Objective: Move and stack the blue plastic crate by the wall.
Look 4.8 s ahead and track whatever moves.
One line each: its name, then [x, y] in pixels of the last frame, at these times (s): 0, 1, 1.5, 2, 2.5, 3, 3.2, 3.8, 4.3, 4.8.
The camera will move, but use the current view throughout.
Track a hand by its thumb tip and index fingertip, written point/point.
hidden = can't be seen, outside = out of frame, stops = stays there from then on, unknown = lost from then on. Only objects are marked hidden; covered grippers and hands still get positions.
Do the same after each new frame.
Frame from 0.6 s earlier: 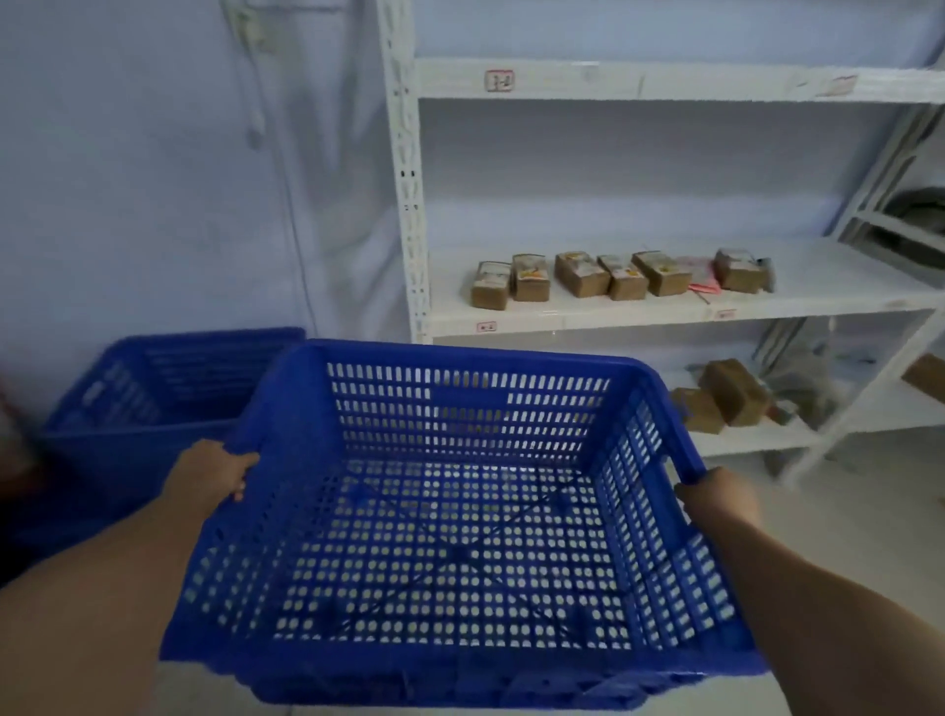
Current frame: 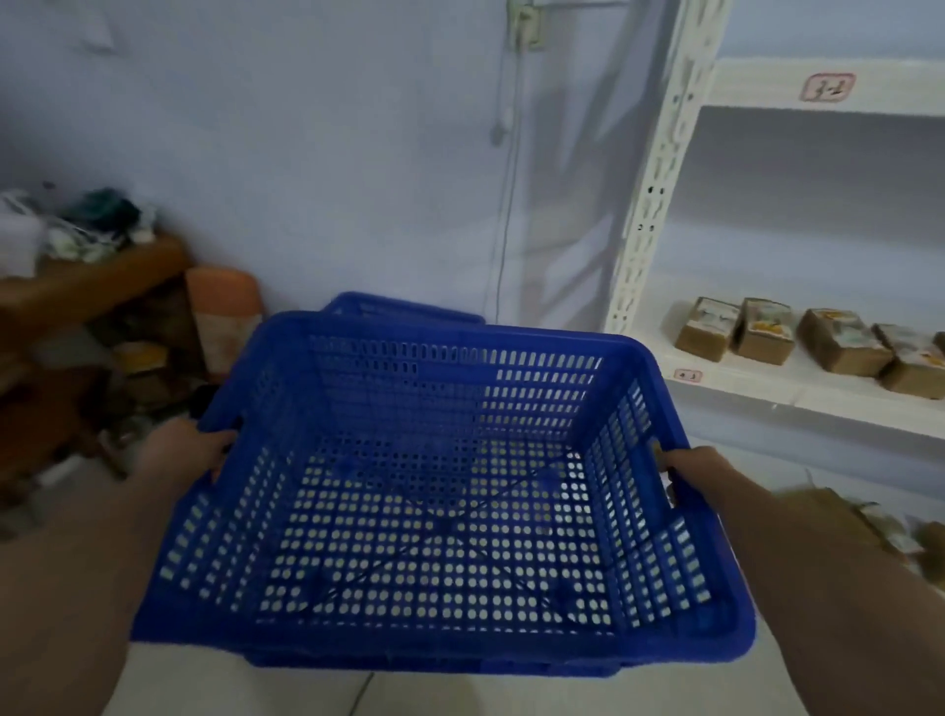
blue perforated plastic crate: [446, 495] [315, 344] [335, 300] [346, 265] [345, 256] [353, 262] [356, 261] [360, 270] stops
left hand: [233, 436]/[224, 464] [169, 305]/[163, 318] [213, 263]/[204, 271] [254, 231]/[244, 237] [272, 220]/[263, 228] [284, 230]/[276, 237] [289, 231]/[281, 240] [288, 237]/[285, 241] [291, 238]/[285, 244] [287, 236]/[282, 237]
right hand: [658, 466]/[667, 482] [473, 325]/[478, 334] [469, 285]/[473, 295] [462, 263]/[461, 269] [450, 261]/[451, 268] [454, 265]/[455, 274] [457, 266]/[453, 271] [461, 269]/[469, 278] [463, 266]/[475, 273] [460, 264]/[474, 268]

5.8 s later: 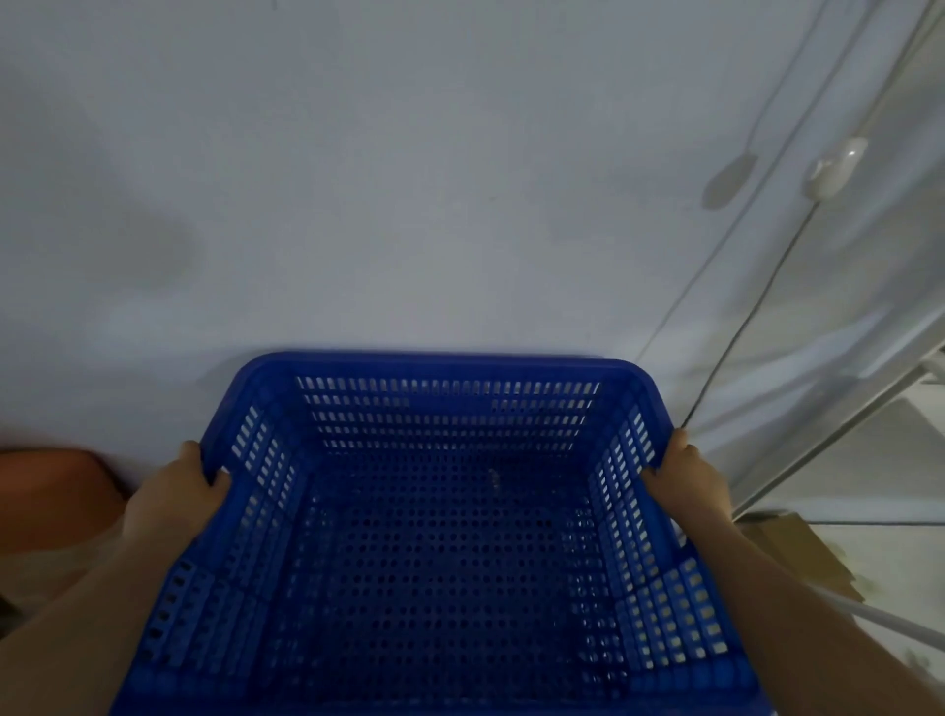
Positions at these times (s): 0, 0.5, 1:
left hand: [225, 469]/[201, 474] [225, 468]/[212, 497] [229, 465]/[212, 501]
right hand: [650, 464]/[677, 439] [652, 473]/[677, 458] [651, 471]/[680, 461]

